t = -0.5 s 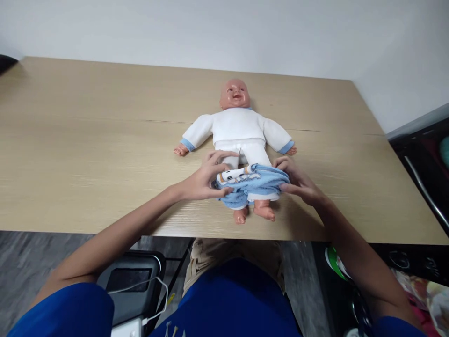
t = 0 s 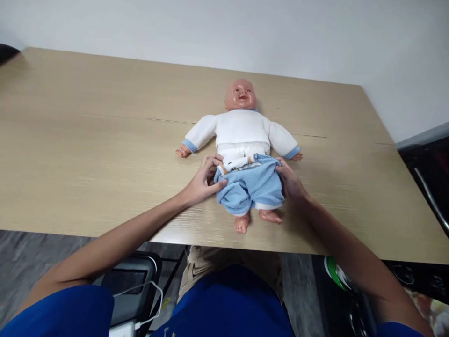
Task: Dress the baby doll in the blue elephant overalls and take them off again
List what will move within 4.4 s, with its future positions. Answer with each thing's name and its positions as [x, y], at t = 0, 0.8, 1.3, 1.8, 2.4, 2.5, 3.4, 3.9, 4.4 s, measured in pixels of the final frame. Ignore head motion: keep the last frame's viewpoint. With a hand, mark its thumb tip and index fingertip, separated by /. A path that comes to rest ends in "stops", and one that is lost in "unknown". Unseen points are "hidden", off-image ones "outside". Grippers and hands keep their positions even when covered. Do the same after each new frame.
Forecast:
blue elephant overalls: [249, 183] [241, 179] [243, 169] [243, 163] [241, 166] stops
baby doll: [242, 134] [242, 134] [242, 134] [242, 134] [241, 139] [241, 139] [243, 144] stops
left hand: [228, 181]/[223, 170] [220, 157]/[217, 150] [235, 134]/[225, 140] [230, 132]/[218, 141] [216, 151]/[214, 147] [214, 159]/[213, 152] [218, 157]/[214, 152] [220, 142]/[215, 146] unknown
right hand: [269, 166]/[270, 165] [267, 168]/[271, 172] [264, 151]/[270, 152] [261, 141]/[262, 143] [265, 163]/[264, 155] [261, 170]/[262, 156] [269, 161]/[270, 155] [269, 145]/[272, 150] [272, 145]/[267, 144]

